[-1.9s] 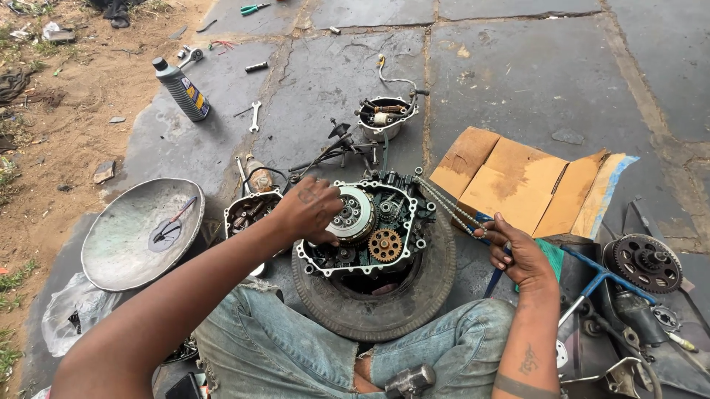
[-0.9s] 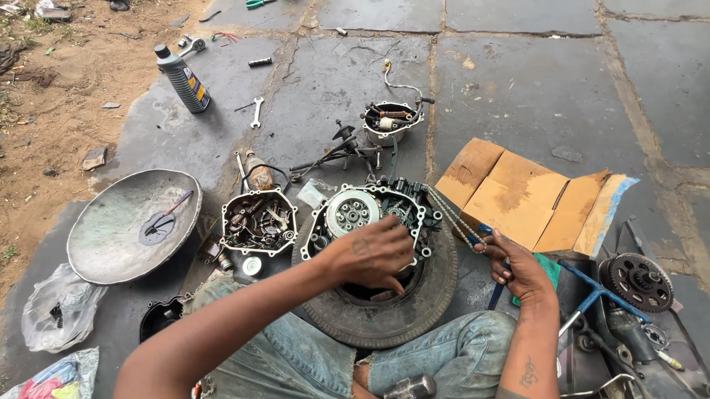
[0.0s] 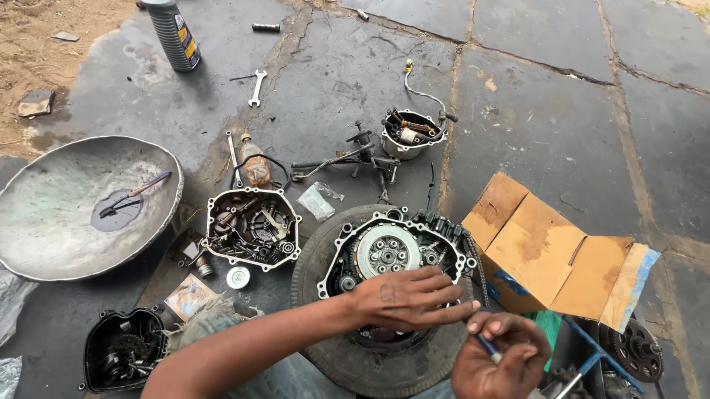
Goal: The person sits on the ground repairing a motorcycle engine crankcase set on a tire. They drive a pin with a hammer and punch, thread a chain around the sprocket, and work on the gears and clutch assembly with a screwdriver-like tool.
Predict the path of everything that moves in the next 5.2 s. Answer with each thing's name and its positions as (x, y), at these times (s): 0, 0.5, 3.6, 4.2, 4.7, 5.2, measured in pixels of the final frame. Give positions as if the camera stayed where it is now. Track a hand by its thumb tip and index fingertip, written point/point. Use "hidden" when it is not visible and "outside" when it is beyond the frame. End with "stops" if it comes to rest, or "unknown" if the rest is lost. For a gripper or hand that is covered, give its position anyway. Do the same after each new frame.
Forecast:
small sledge hammer: hidden hidden hidden (470, 374) outside outside
blue metal punch: (487, 346) (450, 325) (434, 296) (430, 292) stops
left hand: (442, 314)/(473, 303) (432, 316)/(431, 302) (413, 296)/(429, 281) (411, 290)/(425, 277) stops
right hand: (534, 353)/(526, 325) (474, 318)/(460, 307) unknown

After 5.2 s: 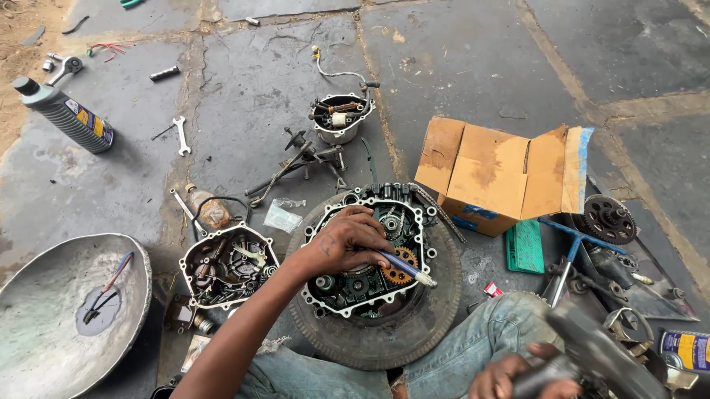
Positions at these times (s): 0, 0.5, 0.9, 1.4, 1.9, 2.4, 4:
small sledge hammer: (577, 357) (550, 326) (538, 309) (492, 305) (499, 300) (501, 299) (514, 300)
blue metal punch: (402, 265) (401, 254) (429, 244) (441, 281) (418, 256) (419, 253) (428, 259)
left hand: (385, 271)/(393, 254) (384, 262)/(392, 246) (404, 253)/(416, 234) (436, 282)/(460, 274) (436, 257)/(464, 241) (437, 263)/(453, 236) (428, 274)/(419, 248)
right hand: (559, 373)/(517, 345) (547, 341)/(507, 321) (544, 330)/(509, 315) (494, 318)/(472, 316) (501, 313)/(480, 314) (502, 310)/(481, 311) (520, 319)/(494, 307)

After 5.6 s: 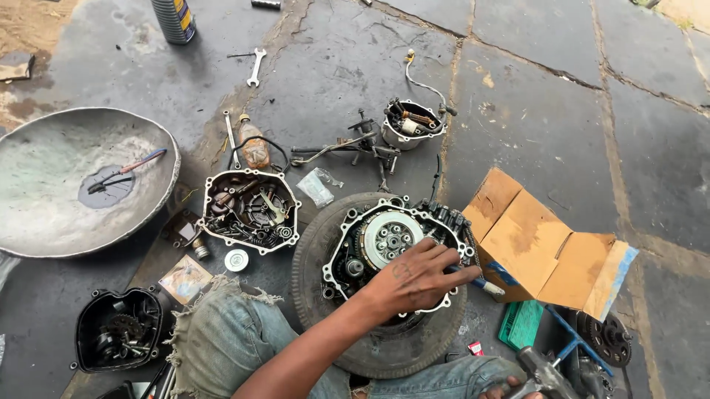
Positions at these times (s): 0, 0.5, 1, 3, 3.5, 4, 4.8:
small sledge hammer: hidden hidden hidden hidden hidden (560, 329) (522, 282)
blue metal punch: (470, 278) (475, 266) (480, 274) (478, 250) (480, 246) (479, 248) (465, 249)
left hand: (448, 281)/(478, 270) (459, 271)/(483, 256) (470, 281)/(481, 265) (470, 256)/(486, 240) (472, 250)/(483, 236) (479, 259)/(488, 241) (462, 255)/(471, 244)

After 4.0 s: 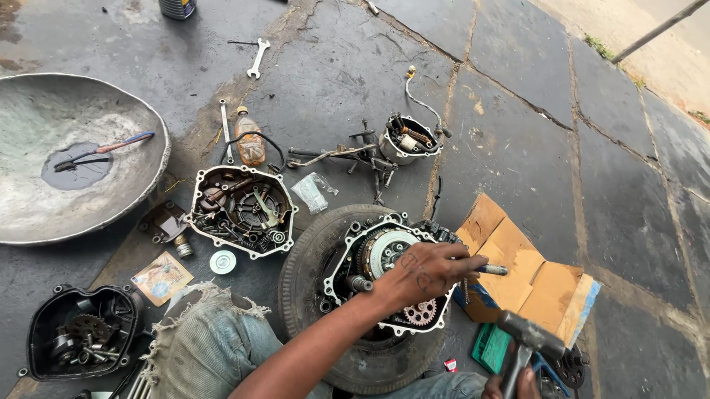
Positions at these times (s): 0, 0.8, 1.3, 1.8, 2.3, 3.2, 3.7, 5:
small sledge hammer: (526, 346) (504, 301) (526, 321) (545, 339) (548, 305) (547, 318) (516, 287) (654, 349)
blue metal punch: (475, 267) (460, 266) (478, 279) (479, 268) (483, 278) (482, 262) (465, 257) (467, 263)
left hand: (474, 277)/(483, 261) (457, 272)/(466, 262) (462, 282)/(481, 270) (474, 275)/(483, 261) (464, 282)/(485, 267) (473, 269)/(483, 253) (461, 265)/(467, 251) (462, 274)/(470, 260)
right hand: (530, 371)/(513, 345) (517, 321)/(479, 325) unknown

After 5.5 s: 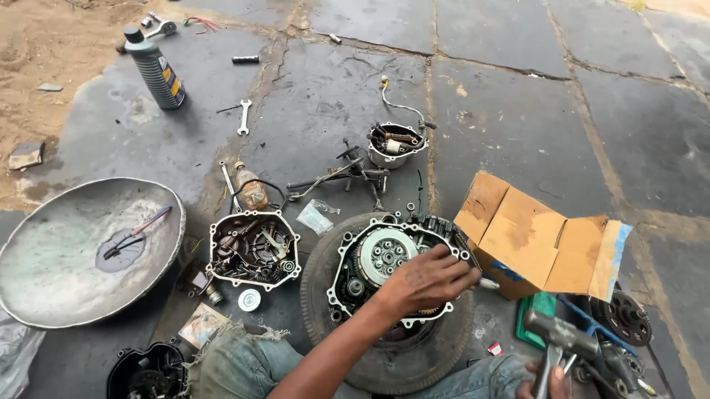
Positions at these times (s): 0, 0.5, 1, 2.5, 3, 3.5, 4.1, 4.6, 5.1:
small sledge hammer: (558, 345) hidden hidden (595, 327) hidden hidden (582, 192) (538, 272) (591, 335)
blue metal punch: (475, 280) (469, 249) (462, 230) (478, 261) (468, 225) (450, 217) (450, 220) (478, 241) (464, 219)
left hand: (459, 281)/(470, 272) (452, 254)/(468, 240) (450, 242)/(458, 218) (457, 266)/(471, 250) (449, 245)/(461, 214) (440, 233)/(443, 209) (437, 234)/(444, 211) (445, 248)/(462, 227) (448, 239)/(453, 211)

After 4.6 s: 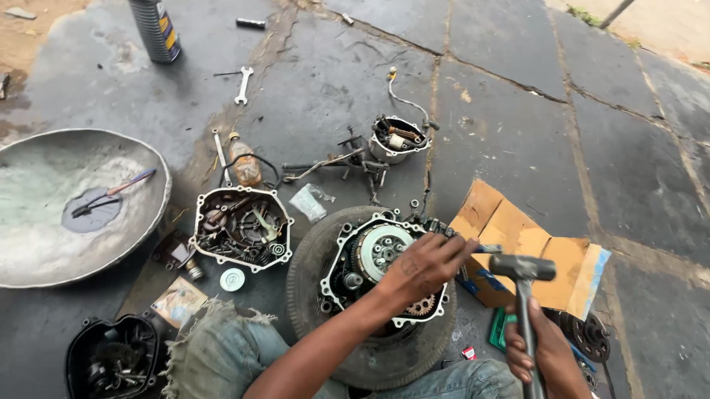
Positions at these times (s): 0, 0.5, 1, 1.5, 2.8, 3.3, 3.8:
small sledge hammer: (522, 285) (553, 347) (540, 261) (505, 213) hidden (548, 215) (511, 207)
blue metal punch: (476, 248) (465, 225) (456, 216) (447, 213) (453, 215) (455, 209) (449, 208)
left hand: (443, 251)/(463, 232) (446, 242)/(456, 216) (433, 238)/(444, 207) (424, 237)/(436, 206) (434, 235)/(442, 204) (436, 230)/(440, 199) (438, 229)/(445, 198)
right hand: (533, 303)/(504, 317) (564, 353)/(539, 358) (552, 270)/(526, 285) (513, 214)/(499, 237) unknown

